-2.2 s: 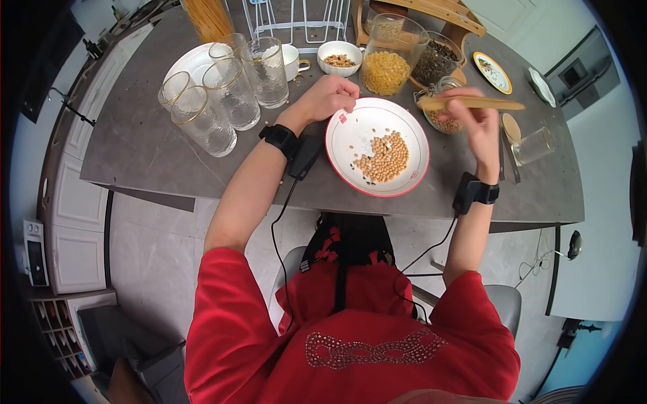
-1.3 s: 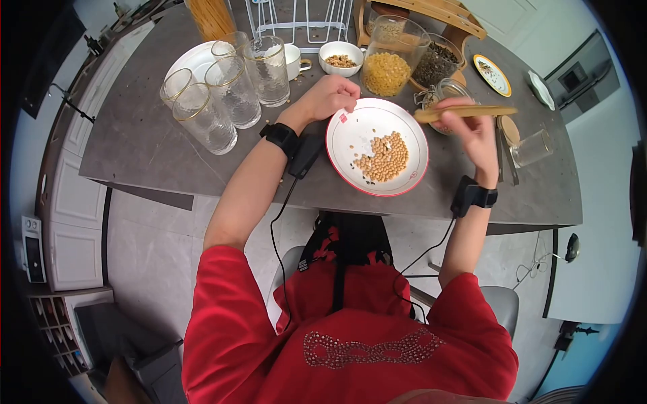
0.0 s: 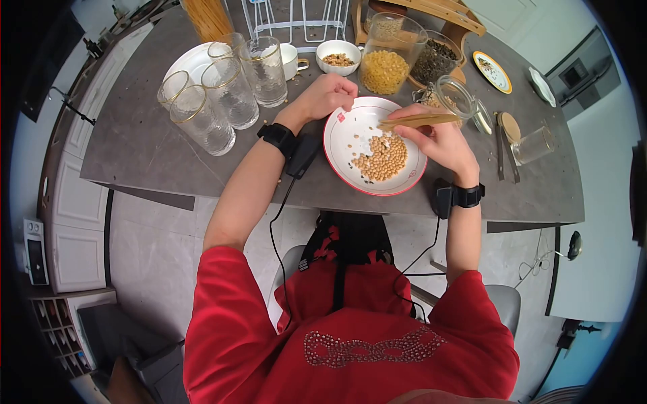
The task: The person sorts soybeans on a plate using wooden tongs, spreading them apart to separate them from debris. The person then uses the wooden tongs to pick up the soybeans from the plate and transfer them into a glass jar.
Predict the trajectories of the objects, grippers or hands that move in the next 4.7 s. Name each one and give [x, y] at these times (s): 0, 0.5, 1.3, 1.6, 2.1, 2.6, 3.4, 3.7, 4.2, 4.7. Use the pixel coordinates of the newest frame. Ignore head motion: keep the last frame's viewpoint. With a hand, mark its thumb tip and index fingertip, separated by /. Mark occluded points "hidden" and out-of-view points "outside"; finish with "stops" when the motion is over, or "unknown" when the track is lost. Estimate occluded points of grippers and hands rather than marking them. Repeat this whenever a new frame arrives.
wooden tongs: [419, 121] [495, 103] [428, 120] [499, 104] [433, 118] [495, 104] [434, 121] [498, 108] [417, 128] [493, 106]
right hand: [399, 129]/[394, 118] [472, 94]/[470, 88] [410, 127]/[407, 118] [484, 93]/[482, 84] [412, 128]/[411, 119] [469, 95]/[468, 87] [415, 128]/[413, 120] [477, 95]/[478, 87] [396, 139]/[392, 128] [468, 97]/[467, 92]

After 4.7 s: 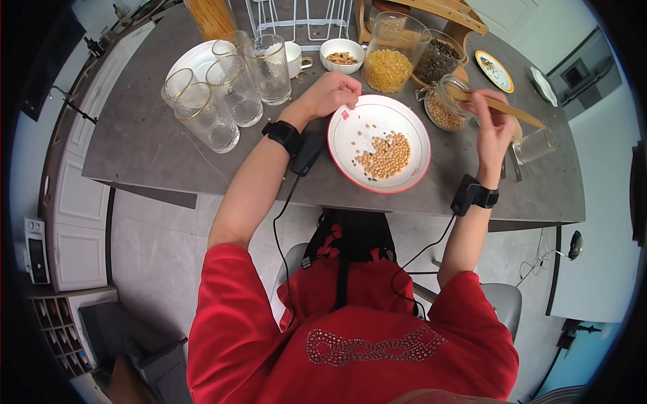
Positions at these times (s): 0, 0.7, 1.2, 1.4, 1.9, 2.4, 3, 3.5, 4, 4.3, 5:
wooden tongs: [495, 105] [432, 124] [508, 108] [479, 105] [421, 122] [485, 105] [414, 117] [474, 104] [423, 123] [447, 111] [432, 120]
right hand: [471, 96]/[470, 91] [411, 133]/[410, 127] [488, 94]/[487, 91] [461, 99]/[458, 94] [402, 135]/[398, 124] [465, 95]/[464, 87] [397, 123]/[394, 114] [455, 98]/[452, 95] [402, 134]/[399, 126] [422, 112]/[421, 104] [408, 130]/[406, 121]

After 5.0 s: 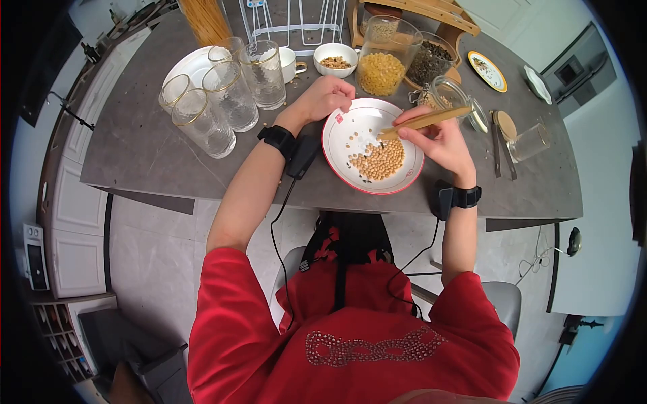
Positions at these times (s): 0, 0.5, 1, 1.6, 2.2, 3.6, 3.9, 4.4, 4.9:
wooden tongs: [425, 121] [472, 104] [438, 116] [444, 113] [431, 119] [425, 125] [493, 107] [441, 119] [425, 124]
right hand: [402, 132]/[399, 123] [449, 99]/[449, 94] [416, 126]/[414, 118] [432, 110]/[431, 102] [412, 126]/[409, 117] [405, 137]/[402, 128] [471, 96]/[471, 90] [420, 127]/[418, 118] [407, 133]/[405, 126]

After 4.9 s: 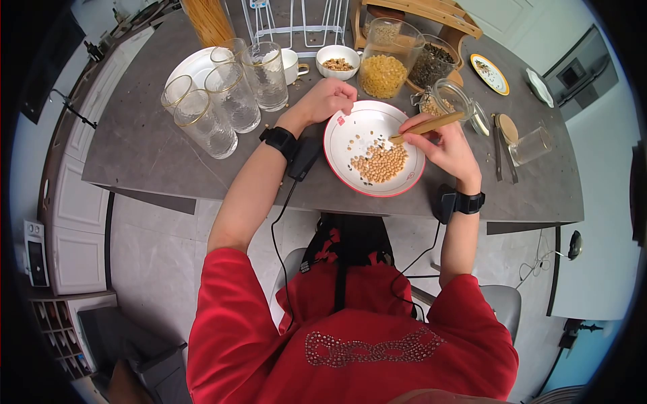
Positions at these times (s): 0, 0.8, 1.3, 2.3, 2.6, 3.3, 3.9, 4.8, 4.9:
wooden tongs: [427, 127] [440, 126] [428, 125] [428, 129] [429, 127] [431, 125] [499, 114] [423, 130] [424, 130]
right hand: [409, 136]/[406, 129] [419, 137]/[417, 127] [411, 134]/[409, 126] [407, 143]/[404, 135] [411, 136]/[409, 128] [410, 132]/[407, 120] [481, 100]/[482, 93] [403, 141]/[400, 130] [404, 141]/[401, 130]

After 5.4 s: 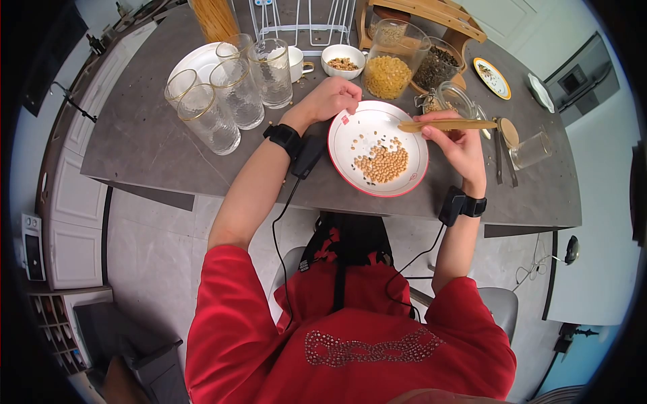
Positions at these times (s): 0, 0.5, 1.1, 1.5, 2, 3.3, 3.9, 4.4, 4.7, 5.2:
wooden tongs: [448, 125] [432, 131] [476, 114] [416, 130] [455, 113] [463, 137] [479, 129] [455, 124] [445, 118] [443, 114]
right hand: [422, 131]/[420, 119] [412, 142]/[408, 130] [465, 102]/[466, 97] [396, 137]/[394, 125] [429, 112]/[429, 102] [446, 138]/[447, 134] [459, 122]/[460, 115] [438, 123]/[440, 114] [429, 117]/[432, 108] [428, 113]/[429, 106]

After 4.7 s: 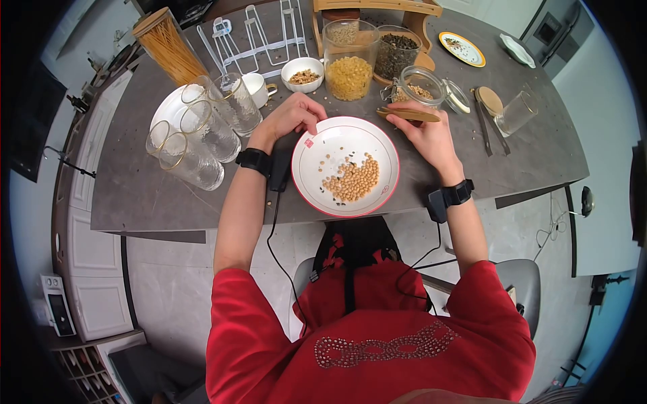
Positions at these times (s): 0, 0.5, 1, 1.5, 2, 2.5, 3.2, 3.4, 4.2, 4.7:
wooden tongs: [409, 114] [407, 110] [445, 95] [366, 128] [367, 124] [435, 84] [385, 109] [475, 82] [355, 151] [471, 88]
right hand: [392, 118]/[393, 106] [390, 113]/[391, 104] [424, 91]/[425, 79] [348, 148]/[339, 133] [353, 137]/[349, 129] [410, 85]/[411, 76] [363, 120]/[360, 113] [451, 71]/[451, 68] [339, 170]/[332, 159] [440, 76]/[439, 73]

